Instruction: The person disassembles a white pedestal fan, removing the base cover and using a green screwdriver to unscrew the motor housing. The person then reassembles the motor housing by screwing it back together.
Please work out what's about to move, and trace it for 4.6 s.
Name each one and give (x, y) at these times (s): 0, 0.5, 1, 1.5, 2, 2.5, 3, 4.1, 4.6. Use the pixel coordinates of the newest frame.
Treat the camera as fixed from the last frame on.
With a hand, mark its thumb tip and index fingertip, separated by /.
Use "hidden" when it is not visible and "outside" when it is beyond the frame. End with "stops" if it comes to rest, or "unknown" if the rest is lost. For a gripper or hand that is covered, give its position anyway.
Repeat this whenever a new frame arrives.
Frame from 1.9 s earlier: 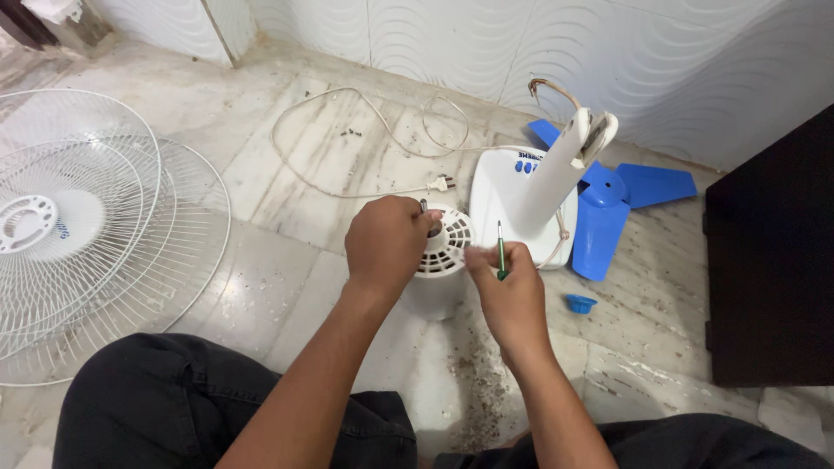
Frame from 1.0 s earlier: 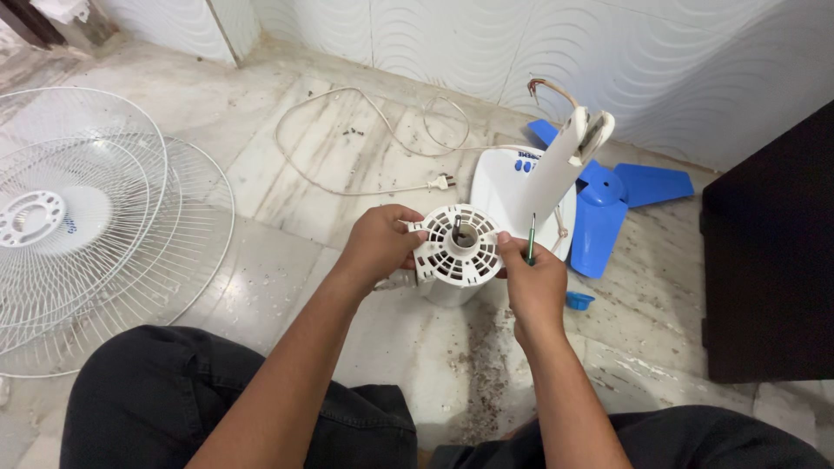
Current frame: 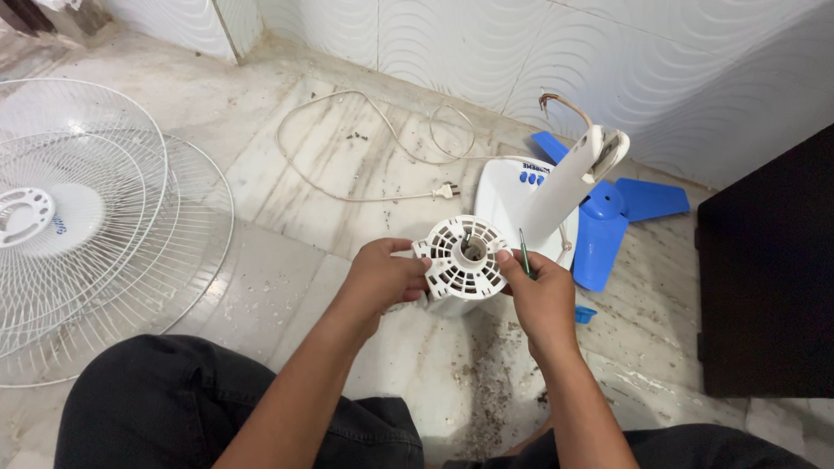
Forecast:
green screwdriver: (526, 258) (521, 260) (521, 263) (529, 259) (532, 260) (526, 258) (525, 262) (519, 274) (518, 277)
white round vented motor cover: (467, 257) (465, 259) (463, 264) (462, 266) (462, 270) (460, 271) (455, 273) (459, 280) (460, 281)
left hand: (426, 263)/(417, 250) (422, 261)/(422, 236) (422, 240)/(420, 235) (427, 234)/(431, 227) (446, 247)/(426, 227) (434, 256)/(419, 226) (434, 246)/(432, 222) (446, 262)/(451, 236) (445, 263)/(452, 237)
right hand: (502, 253)/(499, 256) (499, 256)/(495, 263) (495, 269)/(502, 279) (491, 273)/(499, 264) (504, 262)/(500, 265) (504, 267)/(500, 271) (499, 281)/(497, 280) (491, 287)/(491, 290) (489, 289)/(486, 292)

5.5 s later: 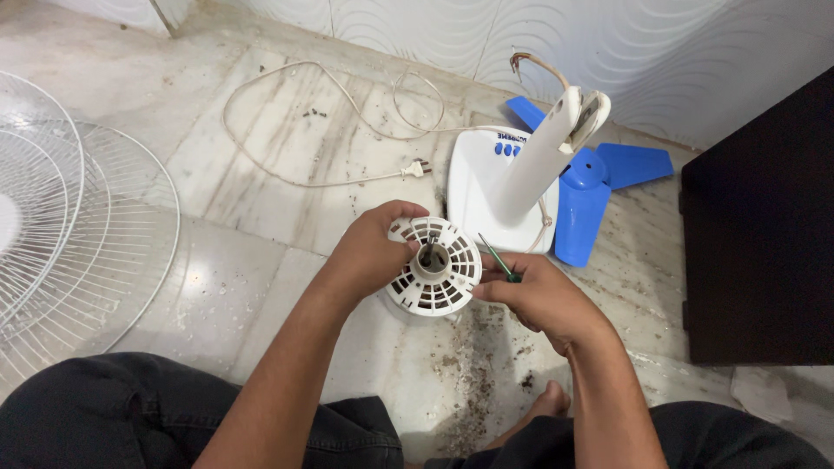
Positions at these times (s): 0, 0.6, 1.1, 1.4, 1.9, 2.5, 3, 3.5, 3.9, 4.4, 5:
green screwdriver: (500, 263) (503, 289) (491, 291) (489, 289) (516, 273) (495, 241) (497, 226) (480, 226) (477, 228) (471, 220) (467, 223)
white round vented motor cover: (433, 266) (434, 265) (431, 269) (431, 266) (431, 267) (427, 255) (424, 253) (423, 255) (422, 255) (417, 270) (423, 281)
left hand: (416, 247)/(425, 218) (419, 248)/(427, 218) (417, 249)/(432, 224) (419, 247)/(433, 220) (419, 247)/(434, 221) (405, 239)/(402, 209) (401, 239)/(399, 209) (401, 232)/(401, 216) (414, 223)/(396, 220) (421, 219)/(401, 230) (422, 223)/(404, 238)
right hand: (475, 291)/(465, 274) (505, 281)/(507, 290) (496, 288)/(495, 282) (493, 286)/(493, 285) (524, 272)/(524, 273) (499, 253)/(491, 246) (487, 244)/(484, 243) (468, 243)/(464, 241) (462, 246)/(462, 242) (454, 245)/(457, 249) (444, 237)/(458, 259)

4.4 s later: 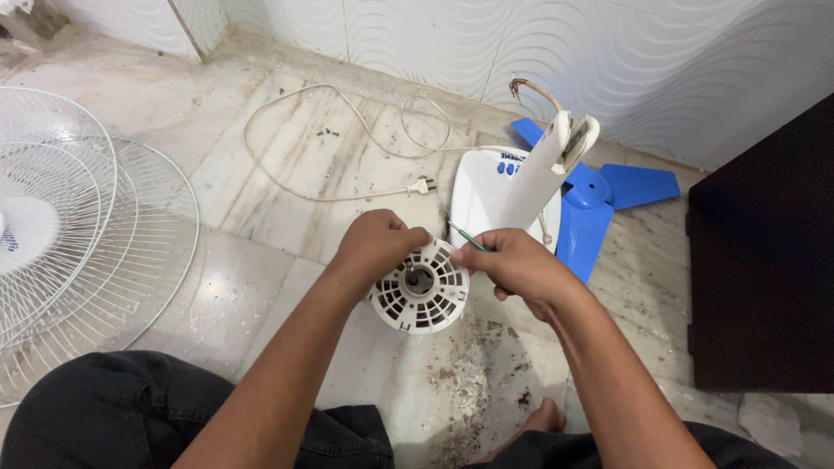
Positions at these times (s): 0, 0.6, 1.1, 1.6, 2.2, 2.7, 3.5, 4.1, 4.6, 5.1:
green screwdriver: (472, 240) (467, 242) (471, 242) (475, 248) (460, 236) (458, 240) (458, 241) (467, 238) (473, 250) (481, 292)
white round vented motor cover: (420, 285) (425, 296) (428, 278) (427, 282) (431, 288) (429, 291) (430, 291) (428, 286) (430, 280) (418, 269)
left hand: (425, 237)/(406, 247) (426, 241)/(409, 254) (393, 235)/(392, 230) (411, 247)/(403, 233) (409, 206)/(424, 222) (415, 201)/(417, 209) (432, 222)/(424, 243) (454, 206)/(443, 221) (442, 317)/(404, 243) (414, 291)/(402, 225)
right hand: (455, 262)/(458, 267) (446, 254)/(459, 276) (459, 251)/(471, 269) (458, 261)/(470, 272) (451, 241)/(470, 275) (451, 244)/(465, 269) (455, 247)/(468, 275) (455, 246)/(453, 256) (468, 257)/(465, 274) (466, 274)/(452, 299)

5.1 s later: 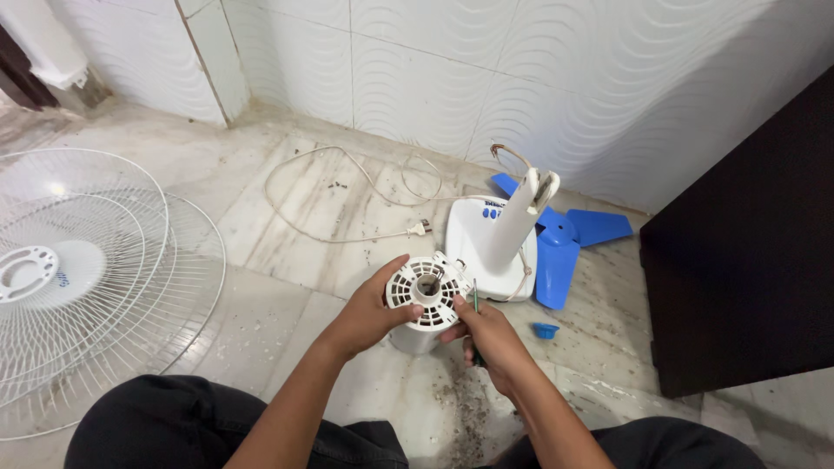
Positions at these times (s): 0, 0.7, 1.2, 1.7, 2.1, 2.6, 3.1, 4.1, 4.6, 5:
green screwdriver: (476, 313) (458, 233) (373, 179) (355, 185) (351, 184) (370, 192) (442, 267) (469, 275) (479, 282) (482, 287)
white round vented motor cover: (426, 292) (423, 312) stops
white fan motor housing: (416, 337) (406, 355) stops
small metal screw: hidden hidden (342, 192) (341, 198) (343, 199) (345, 200) (403, 273) (424, 280) (439, 284) (442, 290)
left hand: (421, 313)/(407, 260) (375, 242)/(377, 227) (324, 202)/(322, 196) (336, 200)/(338, 196) (336, 193)/(342, 194) (344, 204)/(349, 201) (399, 279)/(398, 278) (426, 287)/(426, 275) (431, 296)/(428, 281) (427, 288)/(425, 284)
right hand: (463, 298)/(452, 321) (443, 242)/(443, 246) (363, 196)/(366, 197) (347, 202)/(351, 200) (347, 196)/(353, 202) (353, 198)/(355, 206) (421, 265)/(415, 275) (439, 275)/(439, 281) (449, 279)/(449, 287) (453, 282)/(452, 291)

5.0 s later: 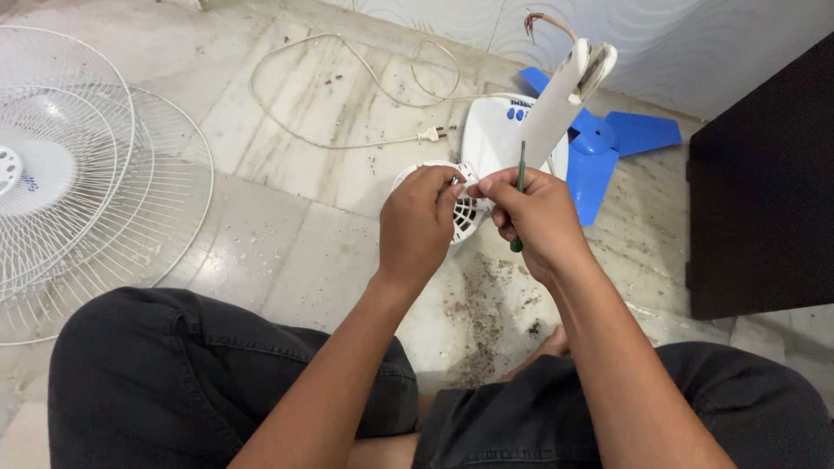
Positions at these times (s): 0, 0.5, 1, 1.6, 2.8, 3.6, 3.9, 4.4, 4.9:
green screwdriver: (521, 186) (525, 182) (520, 182) (511, 173) (505, 172) stops
left hand: (457, 184)/(455, 180) (458, 189)/(457, 181) (453, 182)/(460, 175) (441, 172)/(449, 168) (441, 174)/(449, 172) (439, 185)/(446, 183) stops

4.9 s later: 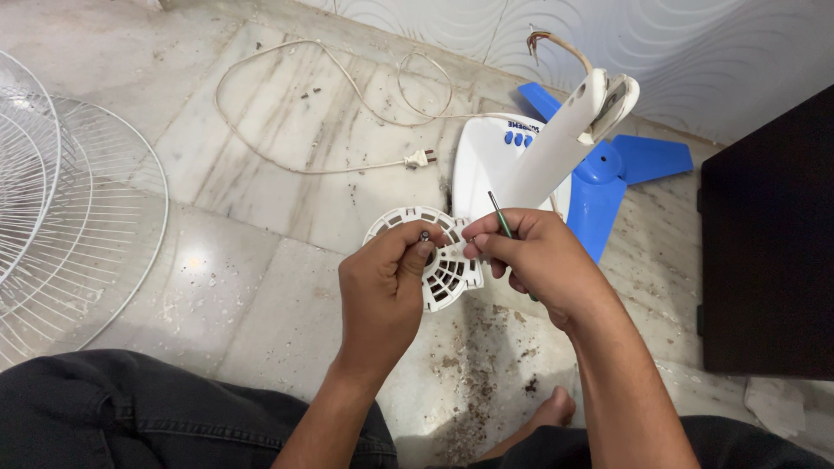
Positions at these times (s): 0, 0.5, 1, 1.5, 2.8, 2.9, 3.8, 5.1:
green screwdriver: (503, 223) (494, 223) (490, 223) (480, 230) (466, 237) (466, 236) (467, 229) (518, 189)
right hand: (480, 242)/(469, 240) (471, 237)/(455, 233) (451, 246)/(452, 240) (454, 248)/(448, 236) (444, 256)/(440, 243) (446, 255)/(441, 240) (440, 255)/(444, 236) (498, 212)/(489, 207)

